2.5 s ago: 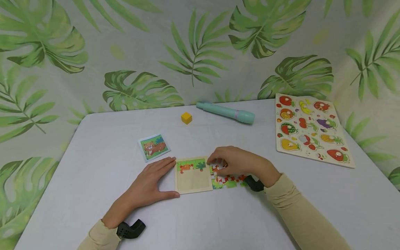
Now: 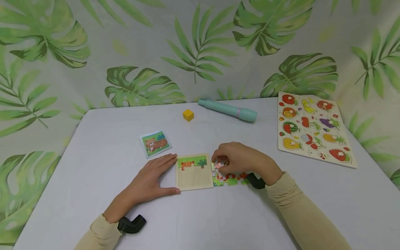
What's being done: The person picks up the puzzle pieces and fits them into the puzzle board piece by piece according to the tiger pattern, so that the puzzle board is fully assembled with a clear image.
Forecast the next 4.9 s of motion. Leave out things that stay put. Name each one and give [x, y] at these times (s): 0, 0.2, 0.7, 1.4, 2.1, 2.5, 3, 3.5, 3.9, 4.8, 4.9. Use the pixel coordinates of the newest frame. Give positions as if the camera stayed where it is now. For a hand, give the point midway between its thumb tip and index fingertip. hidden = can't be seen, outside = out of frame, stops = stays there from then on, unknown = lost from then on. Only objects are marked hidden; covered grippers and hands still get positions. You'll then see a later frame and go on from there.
tiger face puzzle piece: [219, 165] [219, 164] [217, 165] [207, 166] [196, 167] [191, 168] [187, 170] [185, 172] stops
right hand: [219, 167] [219, 166] [217, 166] [209, 167] [200, 166] [195, 168] [191, 169] [188, 171] stops

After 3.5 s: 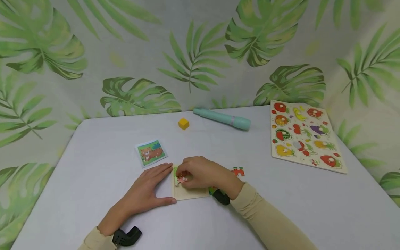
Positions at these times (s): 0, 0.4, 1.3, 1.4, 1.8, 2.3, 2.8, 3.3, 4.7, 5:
right hand: [183, 180] [183, 181] [182, 181] [182, 181] [182, 181] [183, 182] [182, 182] [184, 181] [210, 171] [216, 170]

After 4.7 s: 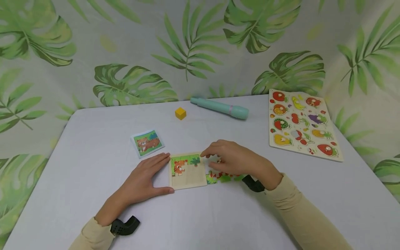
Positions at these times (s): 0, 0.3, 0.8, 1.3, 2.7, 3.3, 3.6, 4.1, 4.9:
orange tiger body puzzle piece: [222, 162] [222, 162] [222, 162] [222, 162] [222, 164] [222, 164] [221, 164] [219, 162] [214, 163]
right hand: [208, 161] [214, 159] [220, 162] [223, 163] [225, 165] [225, 165] [224, 164] [222, 161] [218, 161]

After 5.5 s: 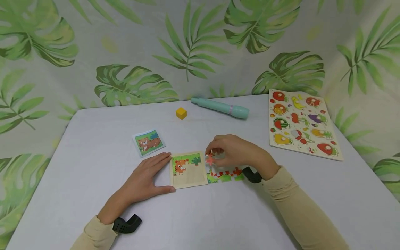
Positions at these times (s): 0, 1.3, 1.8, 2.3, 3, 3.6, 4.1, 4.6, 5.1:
orange tiger body puzzle piece: [210, 160] [196, 165] [192, 167] [189, 169] stops
right hand: [214, 158] [200, 163] [196, 164] [193, 166] stops

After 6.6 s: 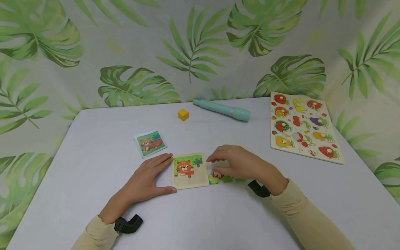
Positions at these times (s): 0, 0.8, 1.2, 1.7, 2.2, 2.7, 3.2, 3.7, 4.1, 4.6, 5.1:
orange and green puzzle piece: [239, 160] [239, 160] [239, 160] [239, 160] [237, 162] [237, 162] [237, 162] [237, 161] [235, 159] [232, 155] [227, 153]
right hand: [213, 166] [224, 159] [230, 157] [236, 158] [239, 161] [240, 162] [241, 162] [240, 162] [239, 159] [236, 155] [231, 154]

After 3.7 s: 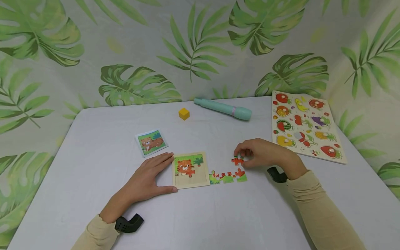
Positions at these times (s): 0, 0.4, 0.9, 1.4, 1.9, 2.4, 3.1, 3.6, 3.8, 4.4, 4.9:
orange and green puzzle piece: [238, 160] [236, 158] [234, 154] [228, 153] [224, 152] [217, 154] [209, 159] [205, 163] [203, 165] [200, 168] [199, 169]
right hand: [242, 161] [240, 159] [237, 155] [232, 154] [228, 153] [222, 155] [214, 159] [209, 163] [208, 165] [204, 168] [203, 169]

